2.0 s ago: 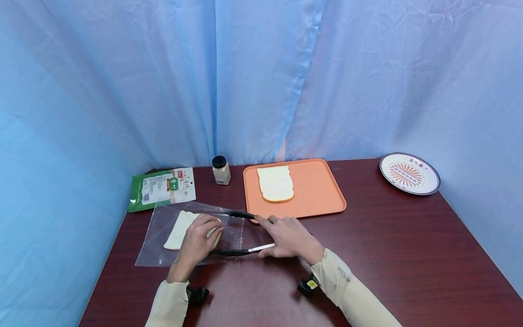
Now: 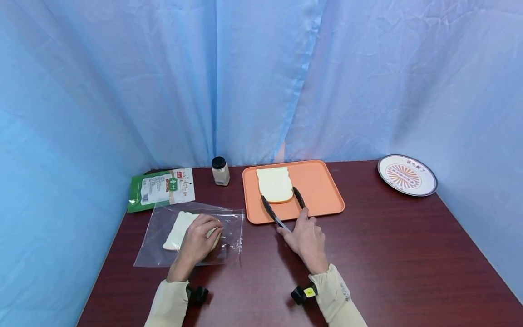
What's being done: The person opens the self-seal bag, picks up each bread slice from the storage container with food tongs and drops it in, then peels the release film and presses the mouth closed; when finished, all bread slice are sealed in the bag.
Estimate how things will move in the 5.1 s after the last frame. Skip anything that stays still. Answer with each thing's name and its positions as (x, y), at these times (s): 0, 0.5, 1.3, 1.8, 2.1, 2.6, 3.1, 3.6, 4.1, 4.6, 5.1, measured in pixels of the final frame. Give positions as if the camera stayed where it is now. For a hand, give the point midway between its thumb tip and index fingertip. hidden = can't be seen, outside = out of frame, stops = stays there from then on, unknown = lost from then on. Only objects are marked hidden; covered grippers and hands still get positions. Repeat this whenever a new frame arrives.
black-tipped metal tongs: (293, 219) (288, 219) (295, 216) (298, 216) (304, 216) (315, 220) (319, 227) (318, 241) (312, 251) (303, 254) (293, 253)
white bread slice: (275, 184) (274, 184) (278, 180) (276, 181) (276, 180) (281, 184) (281, 194) (274, 212) (265, 225) (255, 232) (246, 234)
right hand: (295, 219) (291, 215) (297, 218) (300, 216) (305, 216) (317, 220) (325, 229) (323, 243) (317, 251) (309, 254) (299, 253)

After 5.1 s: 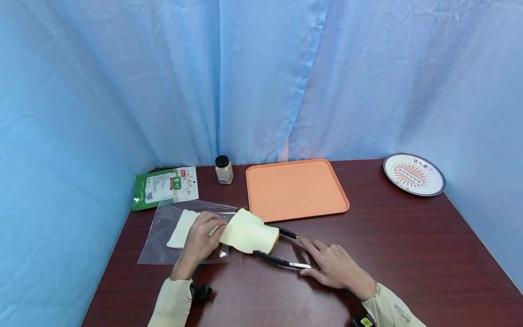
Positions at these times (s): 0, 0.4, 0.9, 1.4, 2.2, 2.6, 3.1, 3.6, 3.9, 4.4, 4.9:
black-tipped metal tongs: (297, 253) (287, 247) (280, 243) (276, 236) (277, 231) (272, 230) (265, 231) (257, 232) (253, 234) (247, 235) (241, 233)
white bread slice: (249, 233) (240, 232) (233, 233) (230, 230) (231, 227) (226, 229) (218, 230) (211, 231) (207, 232) (200, 233) (193, 234)
right hand: (303, 252) (293, 247) (285, 243) (282, 236) (283, 231) (279, 230) (271, 231) (263, 232) (258, 234) (252, 234) (246, 233)

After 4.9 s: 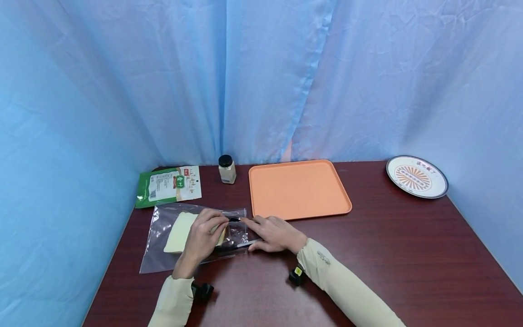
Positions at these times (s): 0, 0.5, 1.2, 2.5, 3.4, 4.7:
black-tipped metal tongs: (244, 233) (243, 232) (243, 231) (256, 229) (284, 227) (348, 220)
right hand: (249, 232) (248, 233) (247, 231) (261, 229) (289, 227) (353, 221)

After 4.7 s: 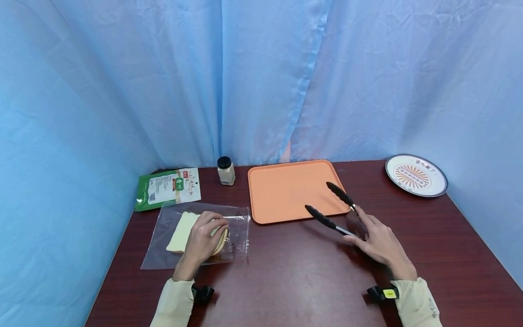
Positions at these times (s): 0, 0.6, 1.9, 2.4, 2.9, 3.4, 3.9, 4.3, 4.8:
black-tipped metal tongs: (347, 220) (372, 218) (393, 225) (394, 227) (397, 232) stops
left hand: (234, 224) (234, 224) (234, 224) (235, 225) (236, 224) (235, 211) (240, 196) (247, 196) (249, 203)
right hand: (353, 221) (377, 217) (398, 222) (396, 227) (397, 219) (355, 201) (308, 198) (283, 196) (259, 198)

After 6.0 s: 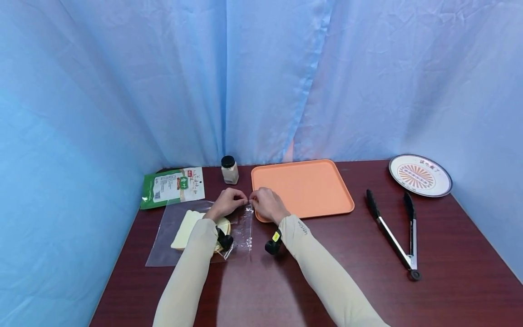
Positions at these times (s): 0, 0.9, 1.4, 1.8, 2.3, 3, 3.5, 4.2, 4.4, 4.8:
thin release film strip: (252, 227) (251, 225) (252, 226) (253, 225) (254, 226) (258, 225) (263, 226) (273, 225) (276, 223) (279, 224)
right hand: (254, 199) (257, 200) (261, 202) (265, 203) (269, 206) (281, 206) (288, 204) (299, 204) (303, 204) (312, 205)

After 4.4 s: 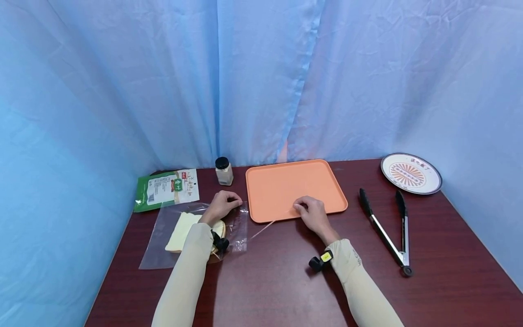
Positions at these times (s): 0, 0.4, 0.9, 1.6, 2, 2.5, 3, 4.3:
thin release film strip: (270, 223) (274, 224) (284, 226) (302, 228) stops
left hand: (247, 202) (247, 202) (247, 202) (247, 201) (247, 201) (236, 189) (222, 206) (204, 221)
right hand: (297, 204) (306, 204) (319, 213) (338, 218) (339, 217) (333, 211) (266, 241) (229, 276)

